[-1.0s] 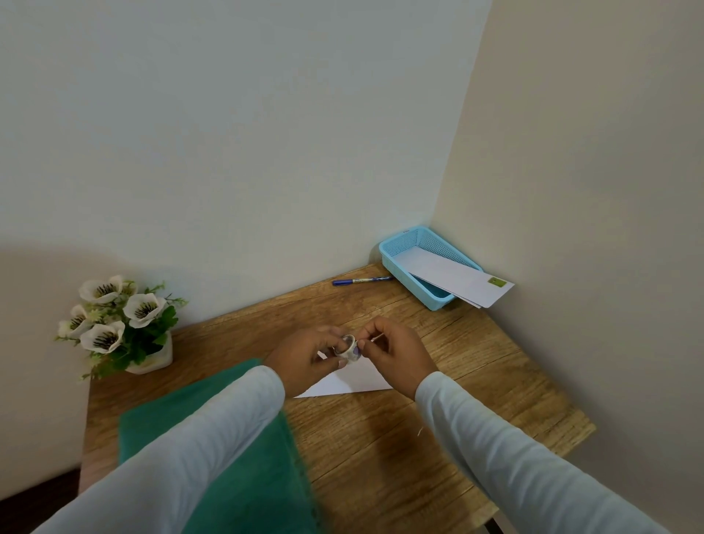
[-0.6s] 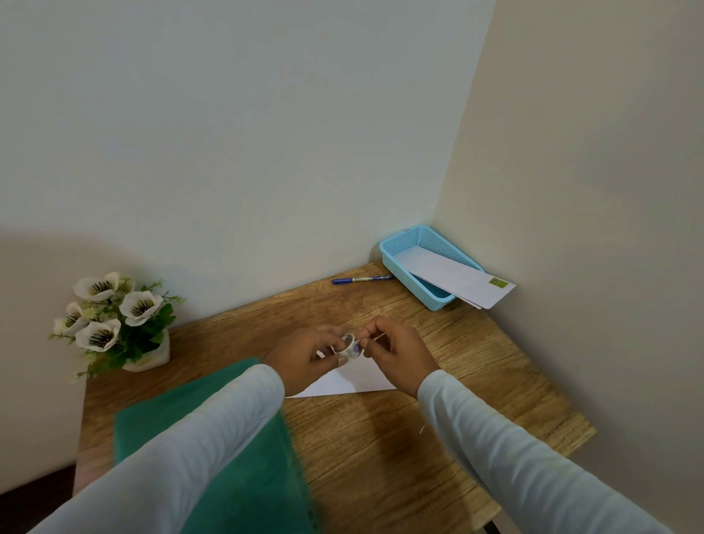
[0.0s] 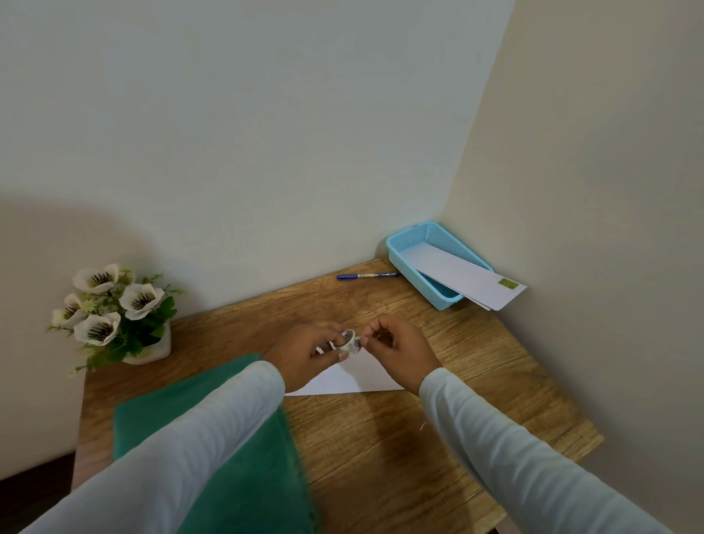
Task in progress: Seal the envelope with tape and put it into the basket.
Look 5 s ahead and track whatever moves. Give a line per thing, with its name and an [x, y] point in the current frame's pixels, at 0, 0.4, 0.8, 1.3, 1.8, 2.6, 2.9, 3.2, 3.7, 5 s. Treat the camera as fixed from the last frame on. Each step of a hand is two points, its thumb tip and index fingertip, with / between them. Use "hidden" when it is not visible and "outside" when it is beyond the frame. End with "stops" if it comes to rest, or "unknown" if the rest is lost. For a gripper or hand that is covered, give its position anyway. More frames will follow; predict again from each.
small patterned tape roll: [348, 340] [305, 312] [291, 295] stops
small piece of patterned tape: [357, 345] [363, 342] [404, 342] stops
left hand: [344, 354]/[350, 352] [304, 316]/[306, 310] [284, 299]/[290, 288] [384, 355]/[390, 344] [388, 361]/[398, 341] [385, 363]/[398, 343] [385, 363]/[397, 344] [386, 361]/[397, 343] [387, 360]/[393, 343] [387, 358]/[389, 341]
right hand: [363, 340]/[362, 338] [365, 338]/[367, 339] [404, 339]/[410, 340] [415, 346]/[424, 341] [410, 342]/[412, 342] [409, 342]/[412, 341] [413, 342]/[422, 338] [413, 338]/[423, 341] [411, 343]/[422, 347] [410, 344]/[424, 347]

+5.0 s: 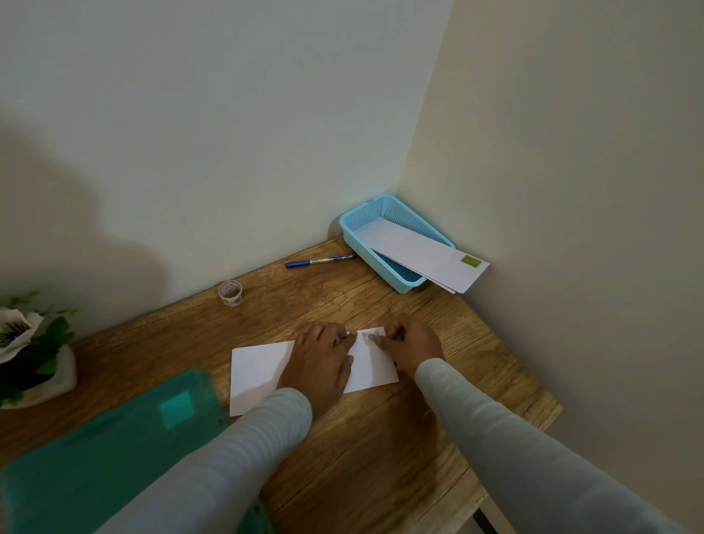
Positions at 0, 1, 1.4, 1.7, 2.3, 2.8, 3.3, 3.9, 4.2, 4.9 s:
long white envelope: [312, 368] [312, 368] [312, 368] [312, 368] [312, 368] [319, 366] [312, 381] [338, 354] [365, 322] [452, 275]
small piece of patterned tape: [371, 337] [371, 337] [371, 337] [371, 337] [371, 337] [373, 340] [367, 343] [397, 336] [440, 321] [510, 286]
left hand: [350, 355]/[350, 333] [350, 356]/[350, 335] [349, 356]/[350, 336] [350, 356]/[350, 337] [351, 356]/[351, 336] [327, 382]/[317, 324] [321, 394]/[310, 342] [317, 338]/[322, 323] [288, 306]/[290, 272] [366, 244]/[364, 227]
right hand: [373, 335]/[389, 337] [361, 329]/[385, 327] [366, 327]/[386, 325] [380, 332]/[390, 334] [376, 327]/[388, 327] [371, 366]/[382, 325] [368, 382]/[379, 333] [395, 338]/[398, 338] [434, 321]/[434, 320] [514, 292]/[508, 300]

